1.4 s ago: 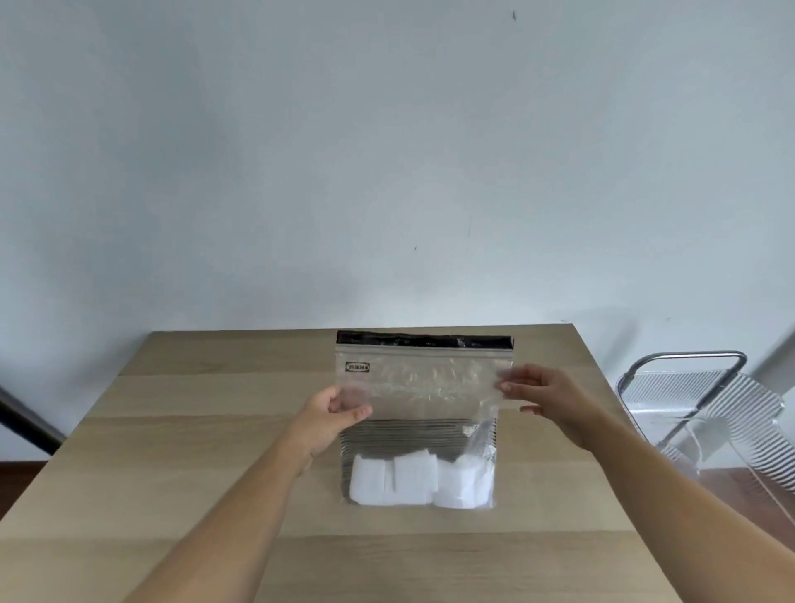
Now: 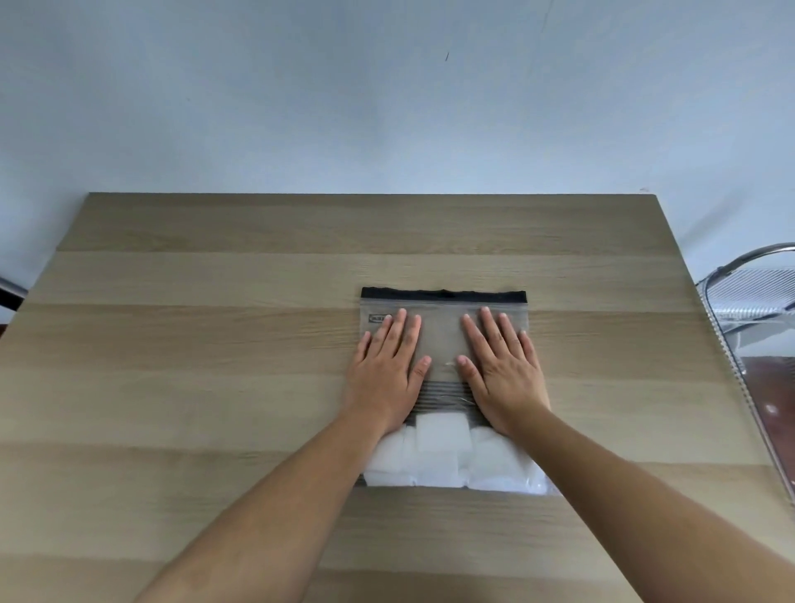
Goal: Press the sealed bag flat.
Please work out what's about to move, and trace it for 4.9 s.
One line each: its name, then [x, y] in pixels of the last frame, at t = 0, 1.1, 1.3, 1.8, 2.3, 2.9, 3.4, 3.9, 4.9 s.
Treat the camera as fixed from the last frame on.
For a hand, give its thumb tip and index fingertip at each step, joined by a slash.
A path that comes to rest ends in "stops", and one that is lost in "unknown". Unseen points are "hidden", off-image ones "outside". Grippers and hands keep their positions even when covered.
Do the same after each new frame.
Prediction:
left hand: [424, 353]/[412, 311] [410, 372]/[390, 322] [424, 415]/[405, 366] [427, 429]/[402, 371] [393, 387]/[367, 337] [415, 356]/[406, 313] [379, 350]/[366, 310] [415, 416]/[407, 365] [407, 435]/[383, 368]
right hand: [462, 354]/[468, 312] [471, 360]/[480, 320] [440, 408]/[450, 361] [438, 426]/[450, 371] [513, 386]/[531, 339] [431, 359]/[440, 316] [500, 353]/[517, 312] [442, 419]/[447, 372] [514, 414]/[524, 363]

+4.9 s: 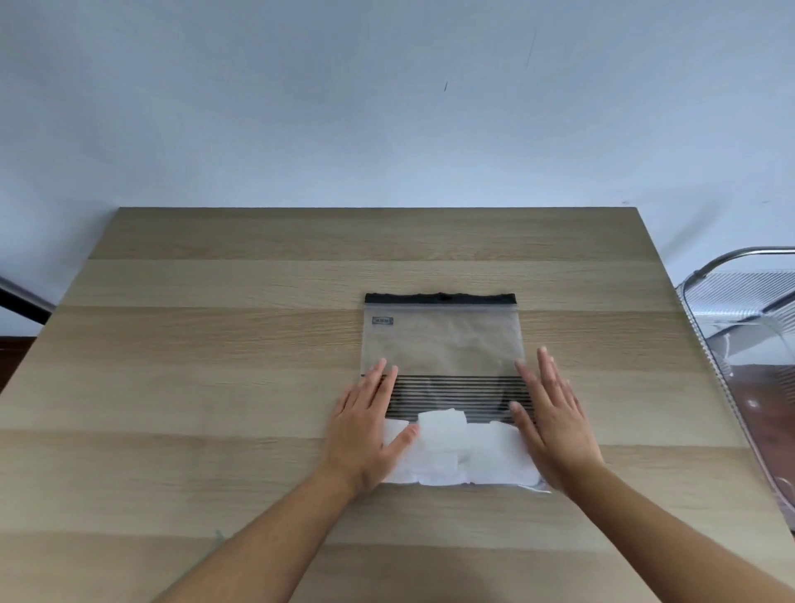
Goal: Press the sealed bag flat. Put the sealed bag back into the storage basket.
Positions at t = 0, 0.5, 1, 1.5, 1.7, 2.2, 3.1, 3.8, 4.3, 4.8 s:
clear zip bag of white pads: [443, 382] [441, 382] [445, 380] [443, 379] [444, 381] [444, 382] [447, 380] [580, 358] outside outside
left hand: [413, 417]/[391, 360] [413, 343]/[400, 305] [404, 344]/[371, 301] [417, 372]/[397, 321] [427, 424]/[411, 371] [395, 426]/[378, 371] [382, 376]/[377, 363] [502, 367]/[510, 300] outside [769, 430]/[734, 355]
right hand: [510, 399]/[519, 354] [426, 348]/[434, 312] [488, 343]/[504, 306] [464, 361]/[473, 320] [439, 412]/[446, 368] [515, 426]/[518, 377] [525, 376]/[530, 382] [662, 399]/[660, 331] outside outside

